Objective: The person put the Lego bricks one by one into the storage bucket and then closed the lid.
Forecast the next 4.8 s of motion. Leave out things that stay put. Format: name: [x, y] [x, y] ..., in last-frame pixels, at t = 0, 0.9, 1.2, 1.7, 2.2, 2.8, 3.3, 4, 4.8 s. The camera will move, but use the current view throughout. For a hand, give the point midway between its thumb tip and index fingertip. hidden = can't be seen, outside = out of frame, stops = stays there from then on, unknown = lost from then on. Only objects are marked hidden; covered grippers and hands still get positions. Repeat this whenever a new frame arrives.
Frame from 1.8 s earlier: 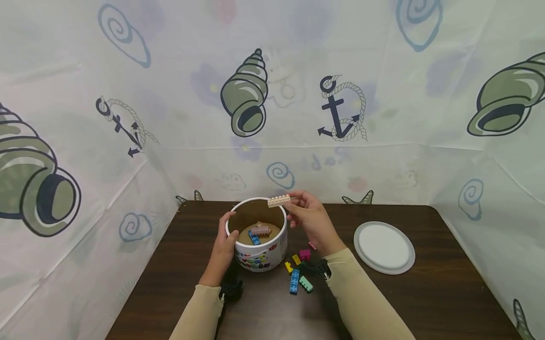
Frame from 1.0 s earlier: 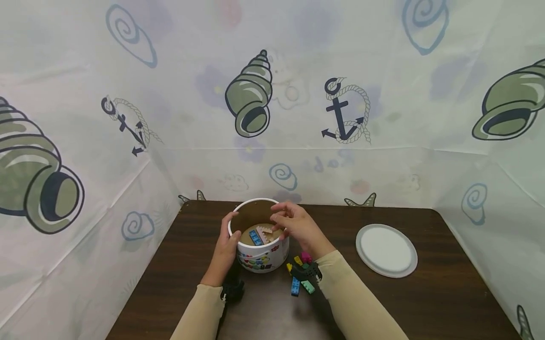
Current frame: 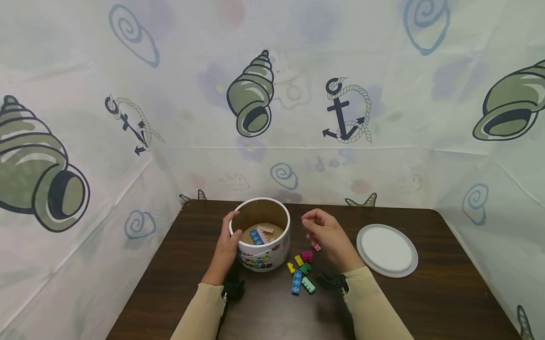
right hand: [295, 220] [320, 234] [315, 236] [306, 241] [306, 243] [306, 242] [306, 246] [305, 247] [311, 238]

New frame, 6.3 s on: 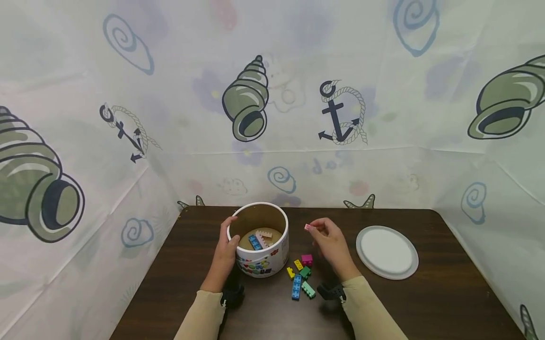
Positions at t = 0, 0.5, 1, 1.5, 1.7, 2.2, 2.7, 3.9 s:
small pink Lego brick: [308, 228] [286, 213] [267, 205] [263, 212] [266, 220] [274, 240] stops
right hand: [302, 226] [281, 210] [263, 203] [258, 205] [259, 205] [259, 211] [268, 224] [312, 248]

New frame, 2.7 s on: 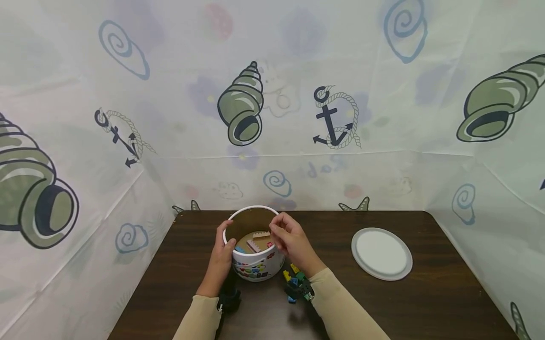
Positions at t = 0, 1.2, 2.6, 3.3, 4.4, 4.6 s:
magenta Lego brick: [303, 262] [303, 262] [305, 261] [311, 254] stops
right hand: [264, 227] [307, 251] [296, 261] [301, 255] stops

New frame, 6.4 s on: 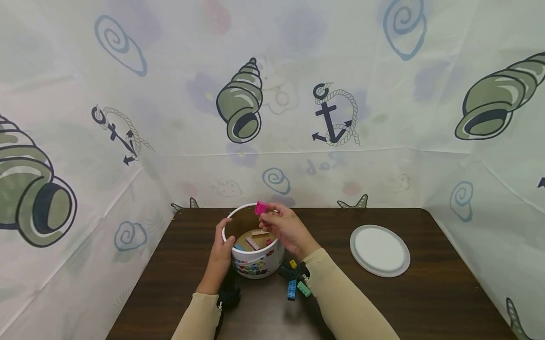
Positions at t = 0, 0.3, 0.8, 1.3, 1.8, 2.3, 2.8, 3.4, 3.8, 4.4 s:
magenta Lego brick: [261, 209] [260, 210] [263, 238] stops
right hand: [254, 210] [254, 213] [255, 213] [264, 219] [287, 231] [302, 247] [299, 252] [291, 263] [291, 267] [291, 267]

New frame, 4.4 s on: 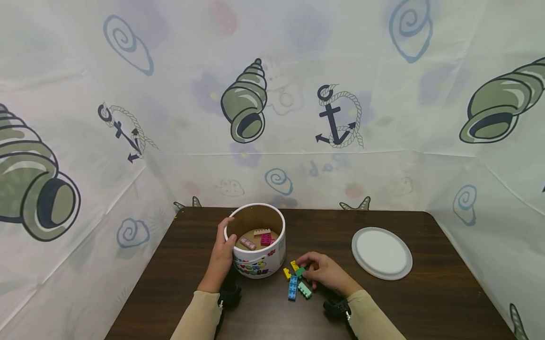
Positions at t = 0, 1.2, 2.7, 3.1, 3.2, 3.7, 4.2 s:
dark green Lego brick: [301, 272] [309, 260] [311, 235] [289, 216] [281, 216] [270, 210] hidden
right hand: [292, 268] [301, 261] [294, 237] [277, 219] [268, 216] [262, 210] [262, 214]

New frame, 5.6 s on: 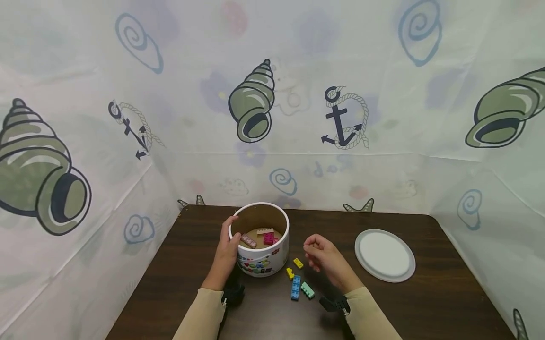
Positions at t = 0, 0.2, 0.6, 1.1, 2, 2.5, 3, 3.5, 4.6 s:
mint green Lego brick: [307, 291] [307, 291] [307, 291] [306, 289] [315, 284] [321, 272] [318, 275] [316, 274] [318, 266]
right hand: [297, 246] [303, 254] [303, 272] [298, 285] [302, 284] [305, 268] [306, 268] [308, 267] [311, 264]

